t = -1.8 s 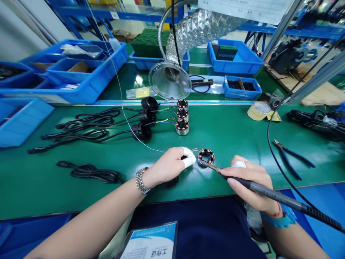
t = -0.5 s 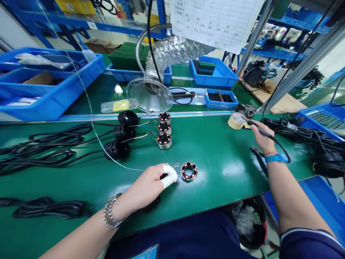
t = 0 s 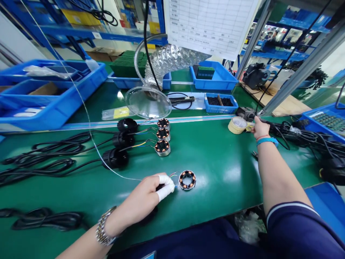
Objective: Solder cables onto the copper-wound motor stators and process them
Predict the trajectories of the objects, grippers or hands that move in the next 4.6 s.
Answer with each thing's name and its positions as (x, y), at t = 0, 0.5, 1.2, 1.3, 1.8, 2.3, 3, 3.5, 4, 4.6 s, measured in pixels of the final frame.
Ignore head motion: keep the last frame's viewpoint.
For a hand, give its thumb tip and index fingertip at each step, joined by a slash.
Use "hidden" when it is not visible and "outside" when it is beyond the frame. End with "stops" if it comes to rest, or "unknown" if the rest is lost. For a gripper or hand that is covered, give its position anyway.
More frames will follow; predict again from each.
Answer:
copper-wound motor stator: (187, 180) (187, 181) (193, 204) (193, 203) (188, 200) (190, 192) (194, 194) (193, 194) (194, 194) (197, 193)
black power cable with round cap: (59, 220) (59, 220) (23, 233) (22, 234) (35, 231) (50, 229) (57, 227) stops
thin solder wire: (89, 126) (105, 137) stops
left hand: (175, 186)/(168, 195) (145, 176)/(148, 165) (153, 197)/(137, 207) (152, 198)/(135, 208) (155, 195)/(162, 189) (165, 198)/(167, 204) (176, 193)/(177, 194) (177, 191)/(179, 193) (177, 191)/(181, 191) (169, 203)/(171, 202)
right hand: (255, 116)/(256, 120) (201, 192)/(192, 178) (187, 189)/(186, 210) (187, 188)/(186, 211) (186, 210)/(191, 205) (191, 201)/(185, 193) (187, 186)/(184, 190) (184, 189)/(179, 188) (184, 188)/(180, 189) (191, 198)/(184, 195)

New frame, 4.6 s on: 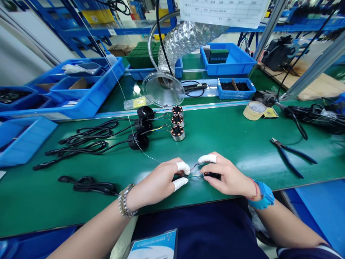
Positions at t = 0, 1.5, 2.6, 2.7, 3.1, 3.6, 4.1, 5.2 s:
left hand: (186, 178)/(188, 178) (193, 174)/(198, 176) (191, 175)/(197, 172) (188, 179)/(194, 174) (189, 178)/(191, 180) (189, 178)/(192, 180) (194, 178)/(198, 178) (193, 179)/(198, 178)

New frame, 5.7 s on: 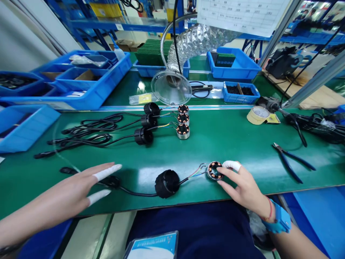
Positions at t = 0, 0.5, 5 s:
copper-wound motor stator: (215, 170) (190, 156) (186, 147)
black power cable with round cap: (111, 182) (75, 164) (82, 159)
left hand: (105, 185)/(119, 166) (59, 167)/(71, 158) (70, 89)/(84, 82)
right hand: (222, 181)/(217, 170) (191, 165)/(190, 163) (278, 97)/(315, 80)

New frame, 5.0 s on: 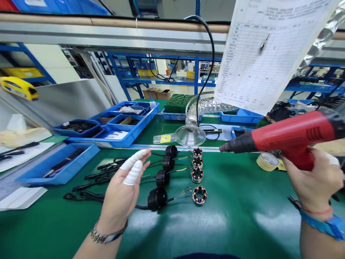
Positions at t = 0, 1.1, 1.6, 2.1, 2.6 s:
red heat gun: (291, 135) hidden (243, 134) stops
left hand: (139, 160)/(145, 152) (161, 162)/(167, 159) (160, 165)/(164, 172) (164, 166)/(166, 165) (165, 167)/(165, 165)

